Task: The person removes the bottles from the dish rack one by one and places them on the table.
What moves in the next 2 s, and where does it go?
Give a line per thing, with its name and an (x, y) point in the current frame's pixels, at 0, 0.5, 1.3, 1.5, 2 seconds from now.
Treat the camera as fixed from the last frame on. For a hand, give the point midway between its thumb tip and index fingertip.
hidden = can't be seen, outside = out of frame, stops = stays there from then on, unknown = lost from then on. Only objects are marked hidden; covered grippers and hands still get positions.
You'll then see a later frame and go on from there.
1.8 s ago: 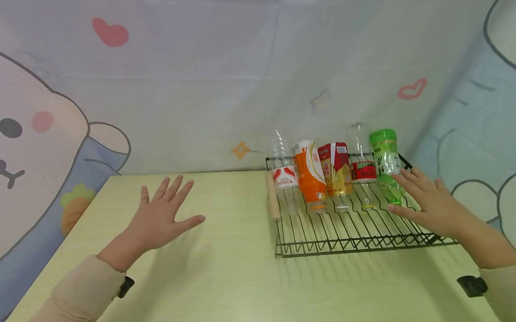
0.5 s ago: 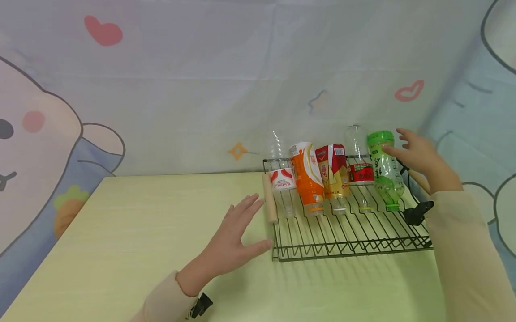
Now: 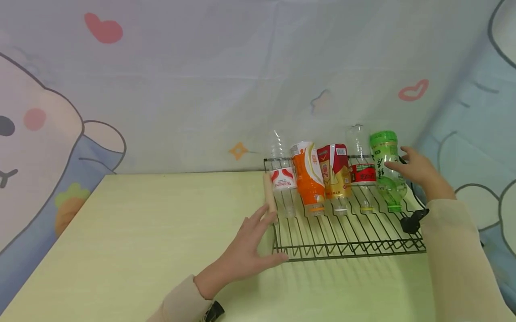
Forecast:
green tea bottle: (388, 168) (388, 169) (398, 142) (395, 133) (367, 125)
left hand: (279, 228) (279, 229) (279, 228) (274, 220) (256, 189)
right hand: (384, 153) (380, 162) (391, 138) (389, 128) (363, 120)

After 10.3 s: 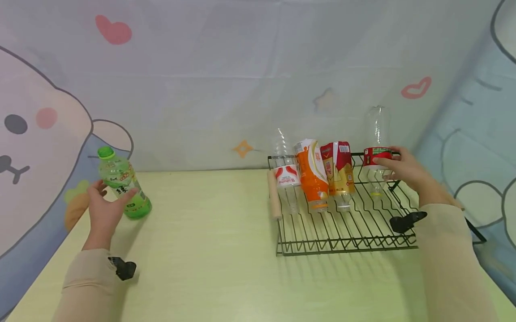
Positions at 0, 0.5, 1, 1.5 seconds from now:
clear bottle with red label and yellow neck ring: (377, 153) (386, 139) (371, 131) (349, 141)
left hand: (125, 181) (117, 167) (137, 154) (163, 155)
right hand: (373, 152) (382, 139) (371, 131) (351, 140)

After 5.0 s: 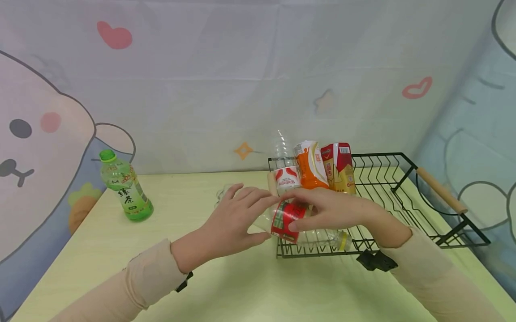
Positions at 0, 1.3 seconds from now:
clear bottle with red label and yellow neck ring: (281, 216) (243, 172)
left hand: (272, 214) (240, 174)
right hand: (281, 210) (325, 142)

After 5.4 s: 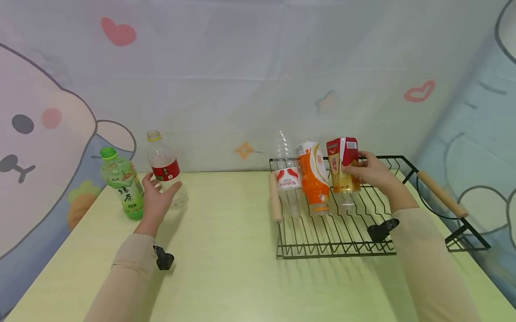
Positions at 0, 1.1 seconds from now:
bottle with red and gold label: (344, 171) (349, 146)
left hand: (169, 175) (181, 166)
right hand: (342, 159) (348, 132)

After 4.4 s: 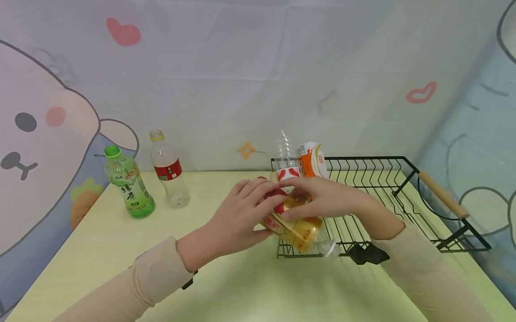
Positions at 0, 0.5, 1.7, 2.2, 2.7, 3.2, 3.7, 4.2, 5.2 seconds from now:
bottle with red and gold label: (292, 222) (282, 202) (240, 154) (226, 149) (216, 155) (213, 162) (212, 169) (210, 171) (209, 173)
left hand: (277, 211) (267, 194) (234, 161) (225, 157) (217, 160) (214, 166) (212, 172) (212, 175) (211, 177)
right hand: (274, 200) (285, 172) (315, 149) (319, 150) (322, 154) (322, 159) (319, 166) (317, 171) (312, 175)

